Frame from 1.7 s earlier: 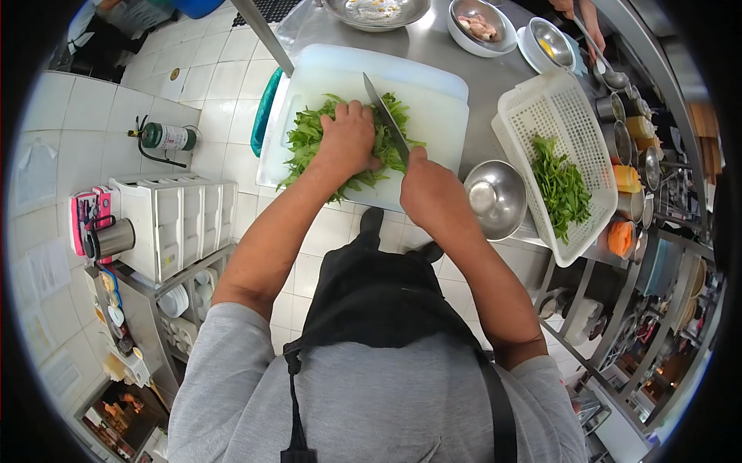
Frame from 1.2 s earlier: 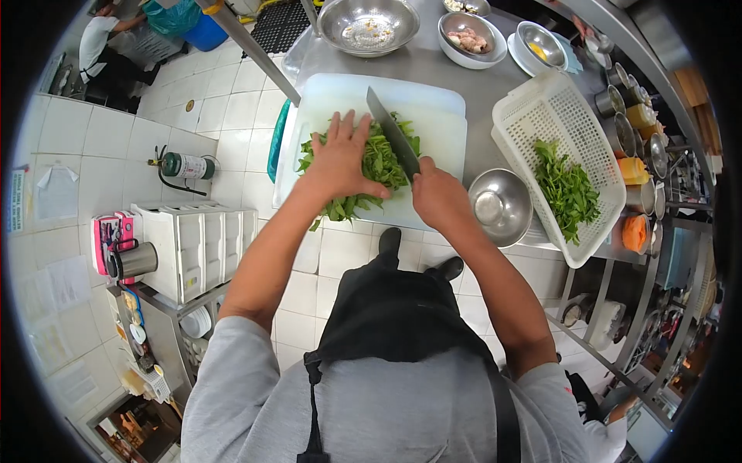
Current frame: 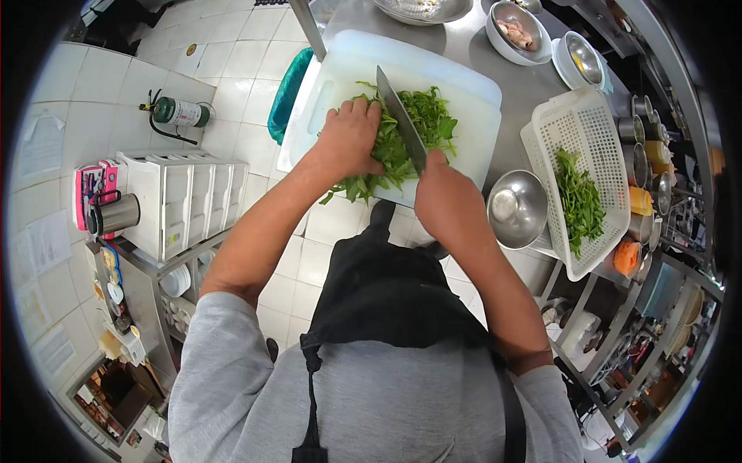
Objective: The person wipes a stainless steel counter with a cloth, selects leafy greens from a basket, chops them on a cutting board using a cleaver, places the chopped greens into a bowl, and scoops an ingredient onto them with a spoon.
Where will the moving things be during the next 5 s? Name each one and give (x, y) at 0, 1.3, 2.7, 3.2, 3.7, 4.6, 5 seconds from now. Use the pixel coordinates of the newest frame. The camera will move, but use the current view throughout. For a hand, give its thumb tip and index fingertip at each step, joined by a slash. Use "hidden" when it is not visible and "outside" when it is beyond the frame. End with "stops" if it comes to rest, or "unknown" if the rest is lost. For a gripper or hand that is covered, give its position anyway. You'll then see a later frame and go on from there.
steel cleaver: (406, 127) (387, 128) (403, 118) (451, 226) (420, 205) (551, 283) (560, 289)
large bunch of leafy greens: (394, 141) (385, 140) (392, 136) (394, 136) (386, 117) (514, 204) (509, 195)
left hand: (375, 168)/(372, 110) (353, 133)/(348, 126) (377, 167)/(356, 107) (408, 149)/(382, 96) (383, 122)/(350, 89) (517, 219)/(537, 194) (515, 210)/(533, 189)
right hand: (432, 184)/(436, 172) (419, 190)/(427, 185) (437, 171)/(444, 166) (480, 246)/(480, 251) (440, 225)/(446, 230) (554, 307)/(557, 313) (560, 313)/(559, 319)

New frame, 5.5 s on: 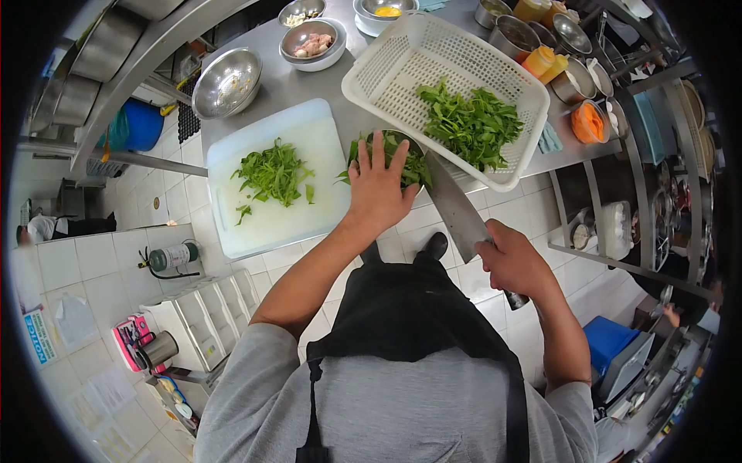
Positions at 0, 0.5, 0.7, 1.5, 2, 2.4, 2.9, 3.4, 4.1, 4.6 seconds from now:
steel cleaver: (461, 220) (443, 213) (390, 224) (302, 223) (408, 227) (481, 230) (508, 225) (510, 221) (353, 215) (296, 199)
left hand: (413, 187)/(402, 144) (367, 190)/(354, 152) (271, 200)/(244, 187) (284, 172)/(269, 162) (387, 162)/(371, 144) (403, 172)/(395, 149) (421, 200)/(410, 155) (427, 202)/(417, 155) (272, 197)/(244, 175) (273, 195)/(244, 176)
right hand: (480, 245)/(488, 251) (477, 258)/(486, 262) (435, 256)/(440, 260) (324, 231)/(334, 231) (438, 249)/(440, 252) (507, 263)/(505, 266) (525, 262)/(525, 266) (529, 263)/(526, 264) (379, 246)/(380, 249) (312, 225)/(316, 226)

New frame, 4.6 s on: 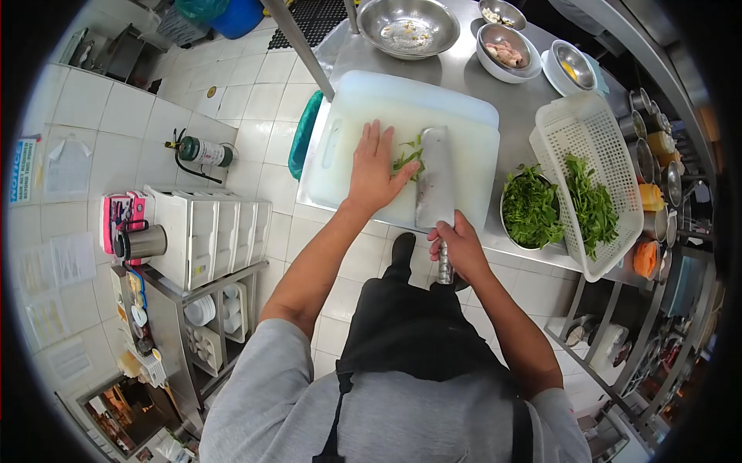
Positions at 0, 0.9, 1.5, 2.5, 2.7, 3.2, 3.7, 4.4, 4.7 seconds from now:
steel cleaver: (436, 188) (554, 270) (537, 306) (458, 165) stops
small bunch of leafy green stems: (591, 201) (591, 201) (591, 201) (591, 201) (591, 201) (606, 210) (617, 217) (620, 218) (626, 213)
left hand: (418, 169)/(395, 128) (555, 218)/(562, 185) (575, 205)/(567, 201) (580, 216)/(583, 211) (598, 233)/(601, 227) (612, 218)/(616, 200) (620, 223)/(624, 203) (624, 213)/(624, 203) (632, 223)/(640, 200)
right hand: (438, 223)/(439, 225) (541, 311)/(538, 313) (534, 348)/(536, 345) (618, 220)/(617, 215) (611, 197)/(613, 197) (617, 221)/(624, 201) (631, 226)/(636, 209) (643, 234)/(645, 222) (645, 225)/(646, 212)

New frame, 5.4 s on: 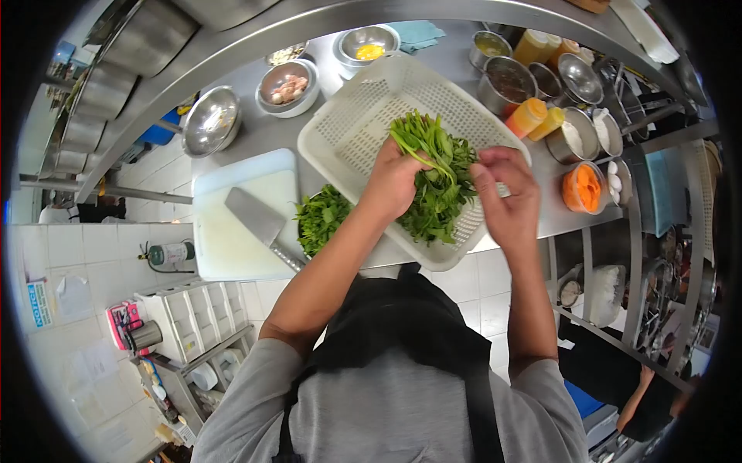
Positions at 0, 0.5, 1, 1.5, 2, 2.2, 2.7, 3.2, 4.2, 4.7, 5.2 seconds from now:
steel cleaver: (261, 221) (261, 221) (246, 211) (218, 228) (223, 237) (222, 241) (221, 230) (244, 218) (272, 284) (373, 333) (361, 346)
small bunch of leafy green stems: (434, 156) (221, 226) (221, 242) (221, 239) (218, 245) (223, 243) (224, 238) (221, 235) (245, 229) (340, 221) (338, 230)
left hand: (429, 152)/(429, 127) (200, 233)/(204, 197) (219, 253)/(212, 217) (221, 243)/(209, 217) (211, 249)/(207, 239) (217, 249)/(213, 239) (220, 249)/(217, 237) (229, 247)/(207, 226) (258, 229)/(250, 213) (352, 254)/(364, 235) (346, 250)/(368, 231)
right hand: (466, 182)/(479, 157) (315, 256)/(314, 241) (264, 247)/(265, 227) (234, 267)/(235, 251) (246, 267)/(243, 253) (244, 267)/(242, 258) (242, 255)/(240, 247) (256, 250)/(259, 240) (284, 307)/(285, 304) (388, 370)/(392, 368) (381, 379)/(381, 377)

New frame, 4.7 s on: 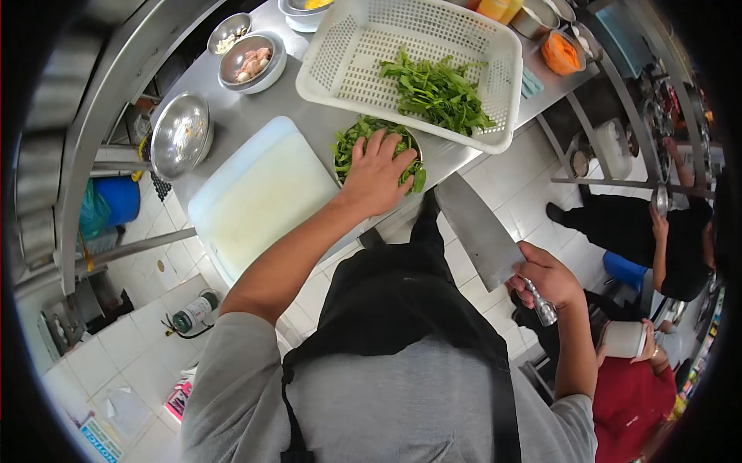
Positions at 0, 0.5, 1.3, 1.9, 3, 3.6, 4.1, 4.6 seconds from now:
steel cleaver: (482, 237) (473, 258) (282, 207) stops
white plastic basket with greens: (410, 69) (410, 69) (410, 69) (410, 69) (410, 69) (415, 63) (468, 72) (613, 166)
left hand: (409, 178)/(412, 153) (402, 176)/(414, 147) (360, 150)/(377, 124) (356, 158)/(363, 149) (358, 165)/(369, 146) (343, 125)/(339, 117) (349, 101)/(354, 90) (341, 131)/(332, 123)
right hand: (514, 268)/(515, 265) (514, 281)/(510, 281) (370, 217)/(362, 200) (388, 162)/(383, 159) (392, 193)/(395, 186) (511, 125)/(507, 96) (575, 150)/(584, 122) (677, 302)/(682, 286)

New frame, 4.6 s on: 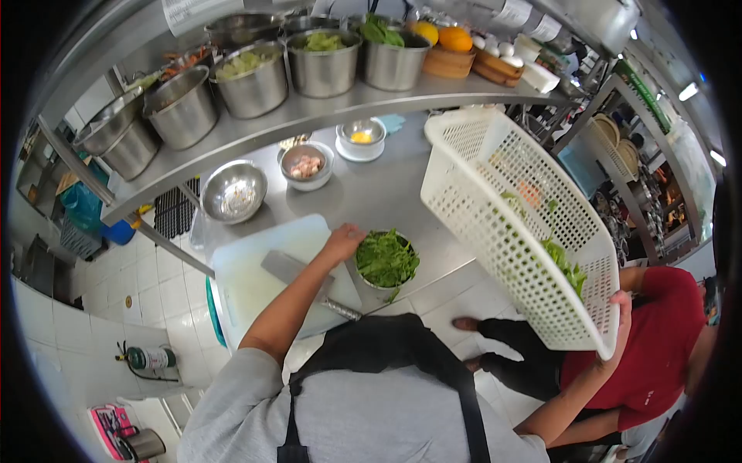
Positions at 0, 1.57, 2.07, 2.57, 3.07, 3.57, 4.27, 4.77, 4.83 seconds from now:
large bunch of leafy greens: (386, 258) (386, 258) (386, 258) (386, 258) (386, 252) (380, 242) (379, 232) (385, 222) (385, 222)
small bunch of leafy green stems: (386, 256) (386, 256) (386, 256) (386, 256) (385, 251) (380, 241) (380, 231) (388, 221) (388, 221)
small stainless steel bowl: (386, 264) (386, 264) (386, 264) (386, 264) (386, 256) (380, 247) (378, 235) (384, 225) (384, 225)
light teal wiping cloth: (491, 211) (491, 211) (491, 211) (498, 220) (431, 171) (423, 254) (500, 214) stops

